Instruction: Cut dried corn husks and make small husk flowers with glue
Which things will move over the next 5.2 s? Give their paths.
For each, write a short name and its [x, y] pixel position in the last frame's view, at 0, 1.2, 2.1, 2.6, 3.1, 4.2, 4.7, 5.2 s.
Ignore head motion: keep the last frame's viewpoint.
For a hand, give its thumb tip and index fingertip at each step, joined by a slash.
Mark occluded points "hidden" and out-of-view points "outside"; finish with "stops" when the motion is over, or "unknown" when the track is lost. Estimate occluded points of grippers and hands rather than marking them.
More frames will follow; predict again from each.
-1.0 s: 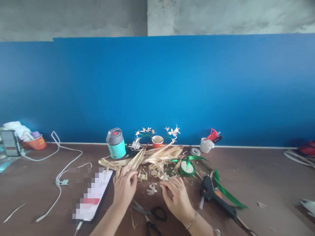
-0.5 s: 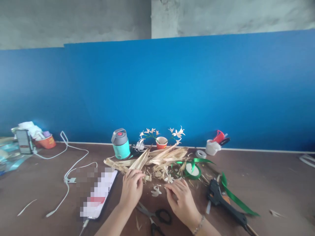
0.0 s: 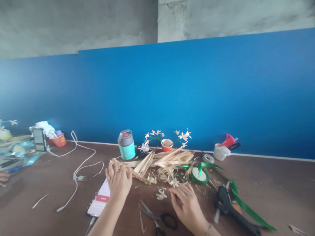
thin corn husk strip: hidden [192, 165] [159, 186] [159, 185] [160, 190] stops
left hand: [129, 169]/[125, 168] [146, 177]/[149, 173] [159, 182]/[158, 191] [158, 182]/[154, 190] [161, 187]/[160, 192] [157, 181]/[158, 183] [155, 184]/[157, 188] [152, 185]/[156, 185]
right hand: [175, 194]/[171, 195] [188, 177]/[188, 168] [159, 190]/[163, 194] [161, 188]/[159, 197] [164, 193]/[167, 201] [162, 195]/[162, 201] [162, 191]/[164, 200] [162, 191]/[164, 197]

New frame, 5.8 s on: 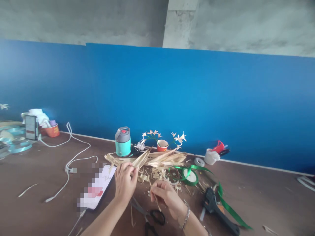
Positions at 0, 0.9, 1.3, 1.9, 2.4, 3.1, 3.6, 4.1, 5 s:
thin corn husk strip: [156, 199] [153, 181] [153, 183] [153, 182] [152, 183] [153, 186] [160, 176] [153, 181] [153, 183]
left hand: [135, 169]/[135, 170] [147, 181]/[150, 183] [149, 184]/[152, 186] [150, 183]/[150, 187] [149, 184]/[150, 189] [151, 187]/[152, 192] [132, 165]/[134, 163] [155, 185]/[154, 187] [156, 184]/[157, 193]
right hand: [151, 188]/[153, 195] [158, 177]/[158, 181] [156, 183]/[155, 189] [156, 185]/[154, 189] [156, 186]/[154, 191] [156, 188]/[155, 192] [161, 175]/[163, 182] [155, 182]/[153, 184] [154, 182]/[156, 188]

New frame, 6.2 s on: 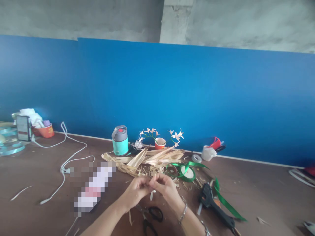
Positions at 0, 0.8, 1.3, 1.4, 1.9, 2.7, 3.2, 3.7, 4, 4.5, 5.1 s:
left hand: [156, 186]/[155, 192] [156, 191]/[150, 193] [153, 185]/[152, 190] [153, 187]/[151, 190] [149, 178]/[146, 181] [147, 177]/[144, 182] [151, 184]/[148, 188] [146, 182]/[148, 184] [147, 184]/[150, 186] [148, 184]/[154, 181] [147, 181]/[149, 184]
right hand: [150, 182]/[154, 186] [153, 178]/[160, 185] [155, 174]/[161, 184] [155, 174]/[162, 184] [159, 172]/[165, 181] [151, 187]/[147, 188] [153, 184]/[148, 185] [152, 179]/[151, 185] [150, 186]/[153, 190] [151, 187]/[155, 192] [153, 183]/[152, 187]

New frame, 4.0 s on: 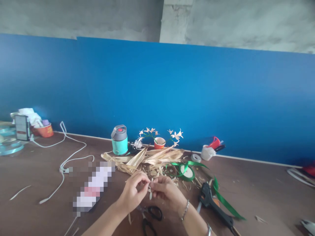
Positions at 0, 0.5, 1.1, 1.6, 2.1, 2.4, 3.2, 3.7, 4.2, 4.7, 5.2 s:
right hand: [150, 185]/[152, 189] [150, 186]/[154, 191] [153, 182]/[151, 187] [152, 184]/[154, 187] [151, 179]/[152, 185] [152, 177]/[153, 184] [154, 182]/[151, 185] [157, 182]/[155, 182] [156, 182]/[152, 181] [156, 181]/[153, 182] [156, 184]/[152, 184]

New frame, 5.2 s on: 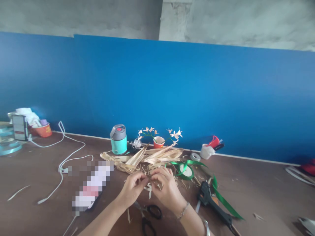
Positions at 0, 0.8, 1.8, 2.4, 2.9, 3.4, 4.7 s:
right hand: [156, 183]/[151, 183] [156, 182]/[152, 184] [153, 180]/[151, 184] [153, 181]/[149, 183] [147, 181]/[146, 186] [151, 178]/[148, 176] [154, 178]/[152, 182]

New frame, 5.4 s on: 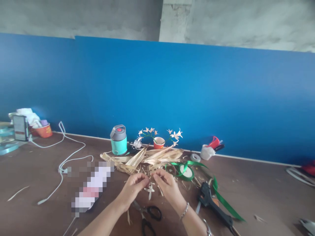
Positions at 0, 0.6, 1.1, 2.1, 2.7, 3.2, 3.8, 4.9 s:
left hand: [150, 178]/[149, 184] [151, 178]/[150, 187] [149, 178]/[148, 182] [149, 179]/[149, 184] [146, 175]/[146, 181] [147, 177]/[147, 181] [149, 177]/[148, 182] [150, 177]/[146, 174]
right hand: [154, 175]/[151, 177] [152, 179]/[150, 182] [153, 182]/[151, 186] [154, 183]/[152, 188] [152, 175]/[155, 183] [149, 182]/[151, 186] [148, 180]/[150, 185] [151, 178]/[147, 178]

